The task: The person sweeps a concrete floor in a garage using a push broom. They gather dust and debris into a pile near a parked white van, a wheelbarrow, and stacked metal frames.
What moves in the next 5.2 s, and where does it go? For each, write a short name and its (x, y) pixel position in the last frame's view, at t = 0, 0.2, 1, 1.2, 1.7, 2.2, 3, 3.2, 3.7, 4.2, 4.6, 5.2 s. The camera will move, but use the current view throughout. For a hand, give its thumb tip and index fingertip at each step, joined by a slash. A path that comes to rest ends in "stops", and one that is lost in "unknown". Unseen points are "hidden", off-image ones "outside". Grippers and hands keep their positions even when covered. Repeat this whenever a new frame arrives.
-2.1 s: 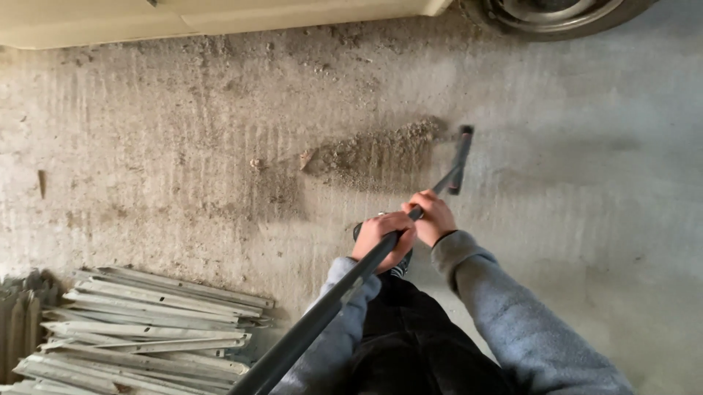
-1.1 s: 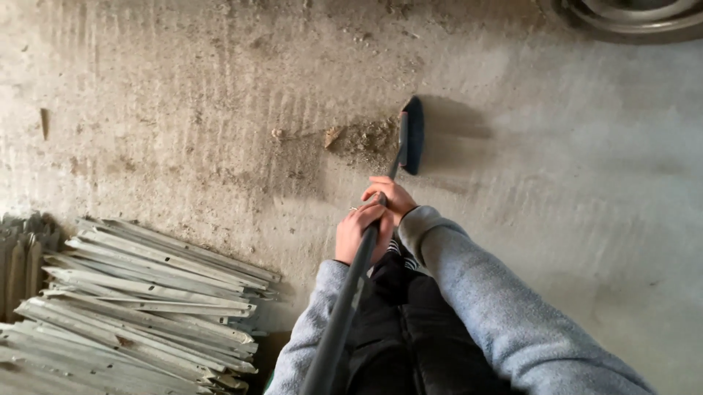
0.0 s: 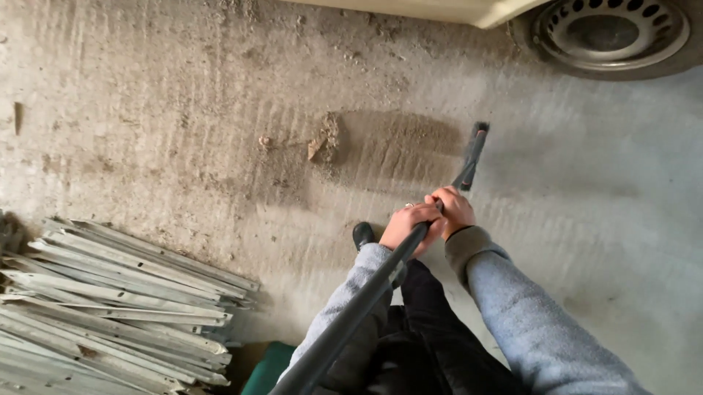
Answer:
dark grey push broom: (436, 207) (425, 211) (422, 204) (387, 206) (410, 210) (384, 213) (387, 221) (385, 225) (381, 231) (376, 251) (362, 254) (372, 270)
left hand: (442, 224)/(439, 227) (433, 223)/(427, 227) (430, 216)/(421, 229) (406, 226)/(398, 233) (415, 227)/(407, 243) (400, 237)/(397, 243) (390, 243)/(386, 259) (388, 241)/(384, 255) (392, 258)/(387, 269) (384, 279)/(381, 283) (369, 290)/(362, 297) (372, 287)/(371, 292)
right hand: (433, 202)/(432, 201) (417, 205)/(415, 208) (413, 205)/(416, 205) (374, 209)/(376, 211) (402, 212)/(406, 211) (373, 211)/(377, 213) (378, 221)/(387, 221) (380, 226)/(383, 224) (371, 230)/(377, 228) (367, 244)/(374, 242) (359, 259)/(359, 241) (368, 269)/(360, 245)

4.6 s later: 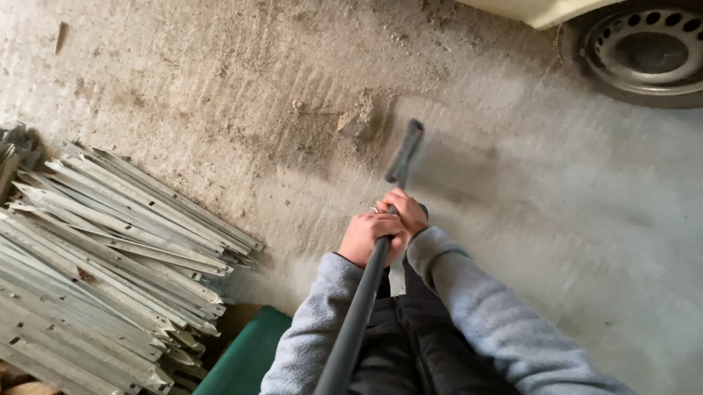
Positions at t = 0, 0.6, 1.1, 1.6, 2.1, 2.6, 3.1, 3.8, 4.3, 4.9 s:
dark grey push broom: (392, 212) (398, 230) (404, 225) (373, 207) (432, 204) (461, 179) (441, 141) (412, 146) (465, 122) (415, 103)
left hand: (404, 236)/(395, 242) (404, 237)/(399, 245) (404, 238)/(393, 251) (377, 228)/(368, 234) (432, 219)/(430, 221) (471, 187)/(469, 192) (463, 154)/(451, 162) (433, 151)/(429, 165) (479, 123)/(473, 136) (428, 104)/(422, 119)
right hand: (382, 224)/(384, 207) (391, 233)/(384, 212) (392, 224)/(393, 224) (364, 207)/(362, 207) (422, 202)/(418, 203) (444, 173)/(439, 172) (421, 140)/(413, 141) (397, 159)/(393, 157) (453, 132)/(447, 127) (404, 112)/(403, 118)

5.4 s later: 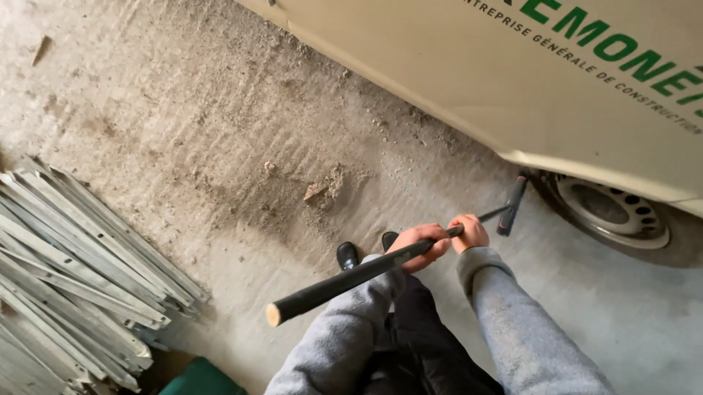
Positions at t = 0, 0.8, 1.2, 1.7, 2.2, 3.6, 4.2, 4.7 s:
dark grey push broom: (453, 232) (380, 184) (381, 209) (409, 194) (320, 204) (335, 205) (316, 197) (324, 197)
left hand: (447, 242)/(443, 249) (374, 196)/(376, 206) (369, 225)/(374, 239) (392, 198)/(393, 207) (306, 225)/(312, 239) (308, 217)/(316, 229) (292, 209)/(301, 219) (299, 213)/(310, 224)
right hand: (451, 226)/(451, 229) (372, 179)/(374, 180) (377, 197)/(390, 201) (415, 182)/(425, 185) (321, 181)/(333, 184) (347, 185)/(358, 189) (322, 180)/(333, 181) (331, 178)/(343, 181)

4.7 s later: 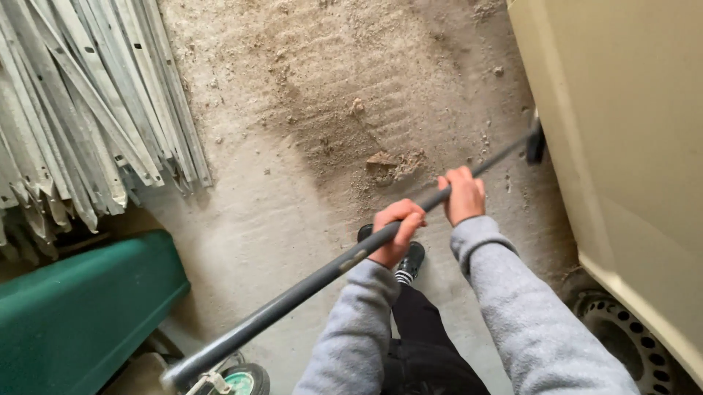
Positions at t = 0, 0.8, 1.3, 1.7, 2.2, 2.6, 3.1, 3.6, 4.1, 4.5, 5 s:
dark grey push broom: (433, 201) (404, 201) (408, 224) (417, 233) (415, 242) (426, 274) (399, 259) (421, 282) (353, 249) (360, 267) (325, 242)
left hand: (419, 212)/(420, 230) (393, 228)/(394, 247) (407, 246)/(406, 258) (417, 272)/(408, 292) (428, 280)/(417, 298) (434, 330)/(424, 348) (416, 313)/(406, 332) (428, 332)/(416, 348) (352, 302)/(331, 320) (342, 315)/(318, 325) (314, 307)/(285, 319)
right hand: (438, 179)/(446, 189) (403, 172)/(414, 182) (399, 201)/(409, 207) (407, 199)/(419, 207) (398, 216)/(406, 225) (410, 236)/(422, 243) (376, 224)/(388, 229) (407, 245)/(417, 254) (344, 217)/(354, 232) (361, 235)/(370, 248) (323, 205)/(334, 222)

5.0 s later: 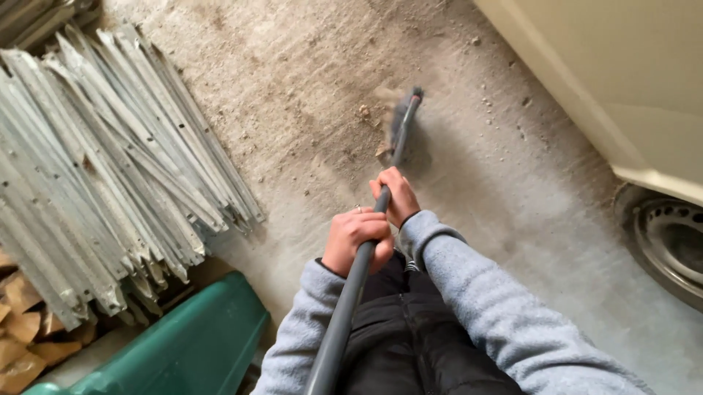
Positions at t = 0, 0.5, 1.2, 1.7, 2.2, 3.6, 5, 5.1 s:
dark grey push broom: (382, 201) (410, 228) (399, 232) (372, 234) (411, 261) (315, 240) (268, 201) (268, 205)
left hand: (393, 234)/(374, 249) (413, 253)/(399, 261) (403, 271)/(383, 280) (388, 282)/(373, 287) (416, 315)/(400, 317) (283, 297)/(258, 294) (251, 251)/(227, 252) (249, 256)/(222, 257)
right hand: (369, 184)/(382, 194) (399, 213)/(408, 224) (390, 212)/(398, 222) (357, 215)/(366, 220) (399, 237)/(407, 244) (332, 221)/(340, 218) (277, 177)/(282, 185) (276, 182)/(284, 188)

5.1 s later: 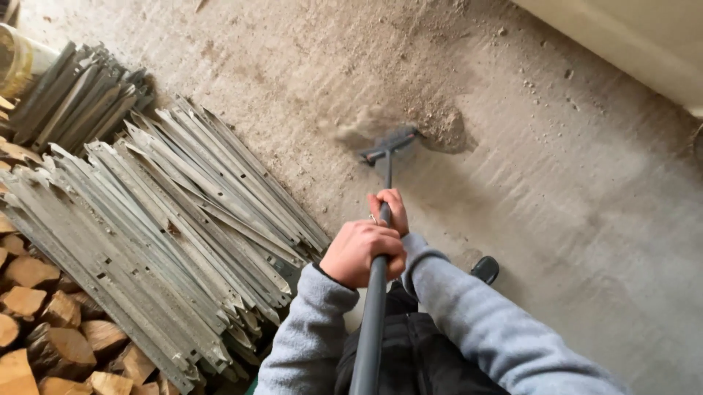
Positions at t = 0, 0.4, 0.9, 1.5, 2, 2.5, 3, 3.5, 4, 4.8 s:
dark grey push broom: (384, 214) (450, 226) (444, 211) (414, 192) (483, 202) (458, 202) (439, 176) (485, 200) (427, 171) (494, 175)
left hand: (407, 257)/(381, 263) (466, 268)/(441, 267) (471, 250)/(451, 247) (454, 235)/(436, 242) (523, 245)/(493, 248) (496, 239)/(474, 239) (485, 213)/(470, 226) (511, 233)/(485, 232) (458, 196)/(444, 202) (523, 208)/(500, 212)
right hand: (371, 197)/(378, 201) (440, 215)/(441, 218) (421, 205)/(430, 210) (388, 178)/(393, 184) (464, 183)/(467, 189) (437, 186)/(439, 188) (410, 161)/(416, 168) (471, 186)/(474, 194) (404, 159)/(411, 164) (476, 161)/(481, 170)

